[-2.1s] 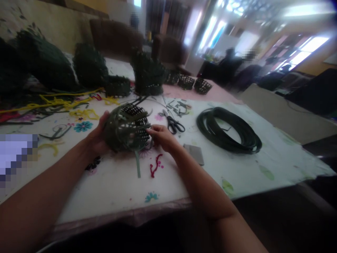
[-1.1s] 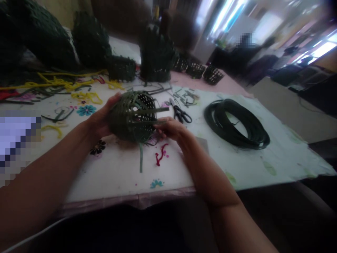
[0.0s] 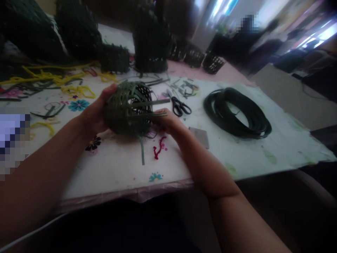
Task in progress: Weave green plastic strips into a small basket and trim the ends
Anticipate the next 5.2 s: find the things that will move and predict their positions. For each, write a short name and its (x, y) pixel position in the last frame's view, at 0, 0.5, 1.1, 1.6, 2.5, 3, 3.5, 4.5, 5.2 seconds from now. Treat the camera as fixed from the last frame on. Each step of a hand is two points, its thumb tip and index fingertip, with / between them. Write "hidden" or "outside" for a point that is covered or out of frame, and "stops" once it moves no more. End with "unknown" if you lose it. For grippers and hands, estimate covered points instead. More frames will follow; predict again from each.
left hand: (117, 82)/(133, 91) (116, 84)/(135, 90) (113, 83)/(134, 90) (113, 81)/(133, 91) (118, 88)/(133, 97) (121, 89)/(137, 96) (118, 87)/(134, 95) (120, 88)/(137, 101) (113, 83)/(132, 92)
right hand: (149, 118)/(157, 120) (146, 120)/(155, 119) (147, 119)/(152, 119) (147, 118)/(152, 119) (148, 122)/(152, 119) (150, 124)/(152, 121) (142, 124)/(150, 121) (148, 123)/(147, 121) (148, 124)/(150, 122)

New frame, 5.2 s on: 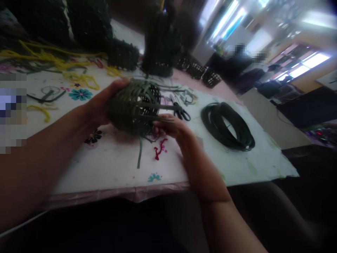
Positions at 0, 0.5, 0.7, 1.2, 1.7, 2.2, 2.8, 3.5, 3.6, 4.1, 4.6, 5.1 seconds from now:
left hand: (128, 78)/(143, 91) (127, 78)/(142, 88) (128, 79)/(143, 89) (132, 81)/(145, 91) (133, 81)/(145, 91) (129, 79)/(146, 88) (130, 82)/(140, 94) (125, 78)/(139, 91) (124, 78)/(140, 90) (122, 76)/(136, 88) (122, 74)/(135, 90) (111, 64)/(114, 75)
right hand: (152, 124)/(155, 123) (153, 123)/(158, 125) (152, 123)/(159, 124) (154, 123)/(157, 124) (153, 124)/(160, 124) (152, 123)/(158, 124) (149, 121)/(154, 124) (150, 118)/(153, 117) (151, 118)/(153, 116) (150, 122)/(152, 115) (148, 122)/(149, 116) (146, 118)/(151, 114)

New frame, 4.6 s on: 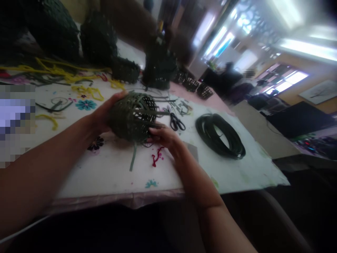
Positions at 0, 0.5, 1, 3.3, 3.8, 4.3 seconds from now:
left hand: (127, 91)/(137, 104) (117, 83)/(119, 91) (143, 157)/(150, 150) (141, 131)/(145, 131) (143, 131)/(146, 130) unknown
right hand: (147, 132)/(149, 126) (145, 127)/(150, 124) stops

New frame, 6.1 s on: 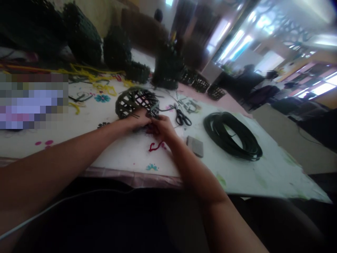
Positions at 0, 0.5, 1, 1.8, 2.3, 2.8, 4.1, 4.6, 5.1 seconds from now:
right hand: (147, 116)/(152, 118) (148, 120)/(152, 119) (147, 121)/(152, 120) (150, 125)/(151, 120) (147, 121)/(152, 119) (146, 122)/(151, 120) (151, 125)/(152, 121) stops

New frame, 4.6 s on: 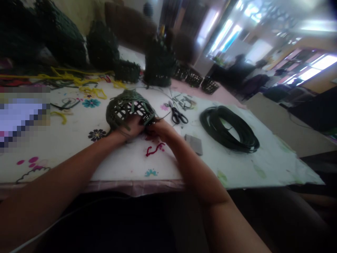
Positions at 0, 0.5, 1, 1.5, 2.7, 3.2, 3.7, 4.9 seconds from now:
right hand: (147, 130)/(146, 123) (147, 129)/(147, 124) (148, 130)/(148, 124) (147, 130)/(146, 124) (141, 125)/(144, 124) (144, 129)/(144, 125) (144, 129)/(146, 125) (143, 126)/(145, 124)

